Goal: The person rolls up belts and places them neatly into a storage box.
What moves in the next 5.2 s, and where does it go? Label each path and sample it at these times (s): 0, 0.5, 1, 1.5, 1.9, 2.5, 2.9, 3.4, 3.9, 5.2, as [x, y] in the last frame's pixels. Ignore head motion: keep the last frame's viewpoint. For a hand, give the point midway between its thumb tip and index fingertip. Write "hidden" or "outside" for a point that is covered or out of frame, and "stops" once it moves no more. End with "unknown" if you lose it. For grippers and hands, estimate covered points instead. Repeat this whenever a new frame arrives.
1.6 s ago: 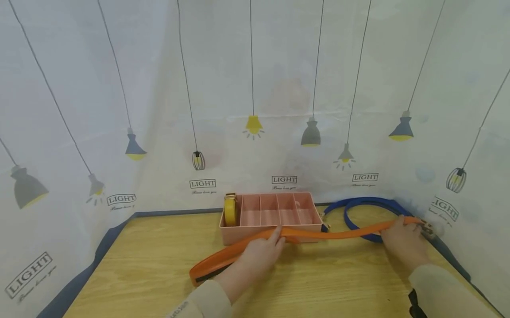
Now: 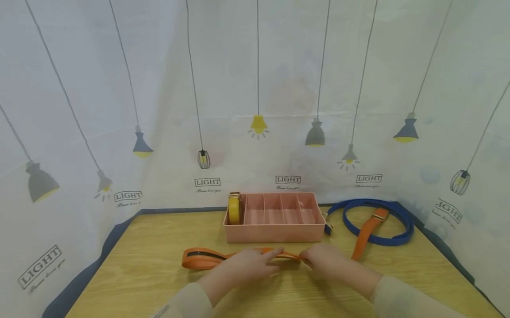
orange belt: [290, 256] [274, 251] [273, 261] [260, 276] [266, 287] [266, 268] [269, 266] [275, 249] [274, 264] [280, 285]
left hand: [280, 259] [257, 262] [256, 265] [251, 250] [239, 235] [206, 219] [186, 220] [180, 241] [184, 247] [200, 251]
right hand: [303, 259] [297, 250] [292, 256] [277, 268] [281, 267] [299, 254] [311, 238] [322, 224] [319, 238] [293, 265]

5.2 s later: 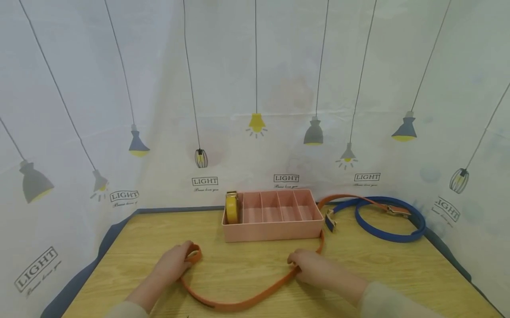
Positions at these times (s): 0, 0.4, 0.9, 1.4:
orange belt: [279, 284] [298, 274] [296, 275] [291, 260]
left hand: [197, 251] [200, 252] [210, 256] [227, 267]
right hand: [291, 265] [254, 294] [249, 296] [256, 283]

